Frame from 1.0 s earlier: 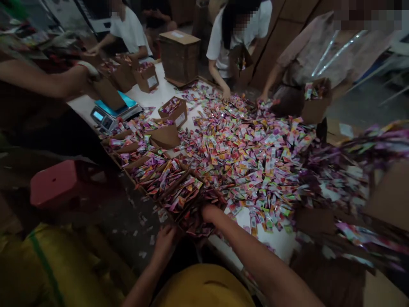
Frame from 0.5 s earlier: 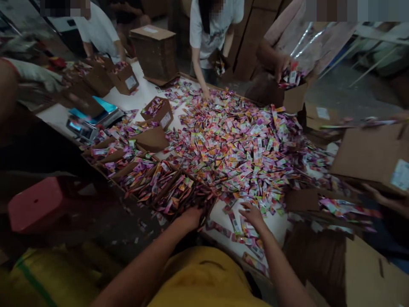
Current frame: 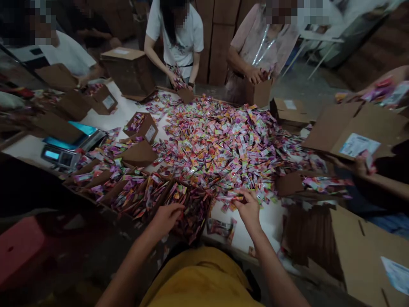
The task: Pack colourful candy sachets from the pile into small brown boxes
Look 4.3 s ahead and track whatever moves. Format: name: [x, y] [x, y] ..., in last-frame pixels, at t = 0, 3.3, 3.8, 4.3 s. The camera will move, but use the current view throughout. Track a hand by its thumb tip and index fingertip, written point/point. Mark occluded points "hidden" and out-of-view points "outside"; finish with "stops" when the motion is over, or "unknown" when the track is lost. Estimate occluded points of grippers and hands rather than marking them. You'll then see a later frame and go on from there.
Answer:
small brown cardboard box: hidden [248, 252] [252, 237] [250, 238]
left hand: [181, 213]/[185, 210] [233, 231]/[232, 223] unknown
right hand: [234, 199]/[234, 191] [268, 253]/[272, 231] [274, 258]/[278, 229] [260, 237]/[260, 229]

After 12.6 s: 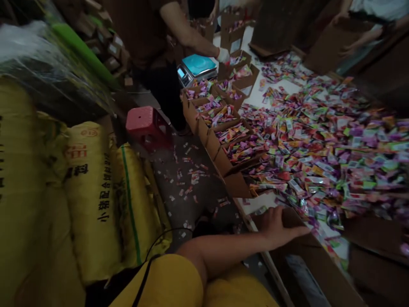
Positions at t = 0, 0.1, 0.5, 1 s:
small brown cardboard box: [305, 266] [301, 263] [315, 271] [313, 275]
left hand: [309, 232]/[288, 211] [305, 233]/[286, 209] [303, 234]/[293, 211] [291, 251]/[307, 243]

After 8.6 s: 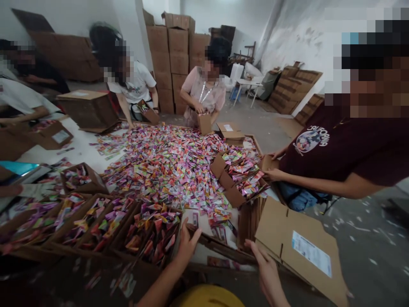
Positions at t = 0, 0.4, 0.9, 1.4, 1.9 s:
left hand: [198, 228]/[188, 218] [207, 237]/[202, 222] [201, 233]/[206, 227] [216, 246]/[215, 240] [224, 268]/[218, 237]
right hand: [252, 244]/[244, 240] [235, 242]/[238, 224] [235, 234]/[235, 229] [226, 233]/[224, 235] [222, 233]/[219, 235]

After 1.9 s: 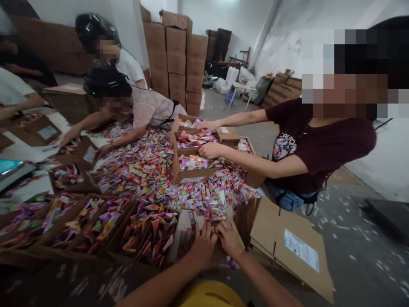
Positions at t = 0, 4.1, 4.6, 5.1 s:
small brown cardboard box: [216, 246] [218, 219] [216, 223] [219, 236]
handful of colourful candy sachets: hidden hidden [216, 180] [212, 234]
left hand: [222, 265]/[215, 236] [208, 233]/[206, 224] [208, 239]/[205, 227] [210, 253]/[203, 226]

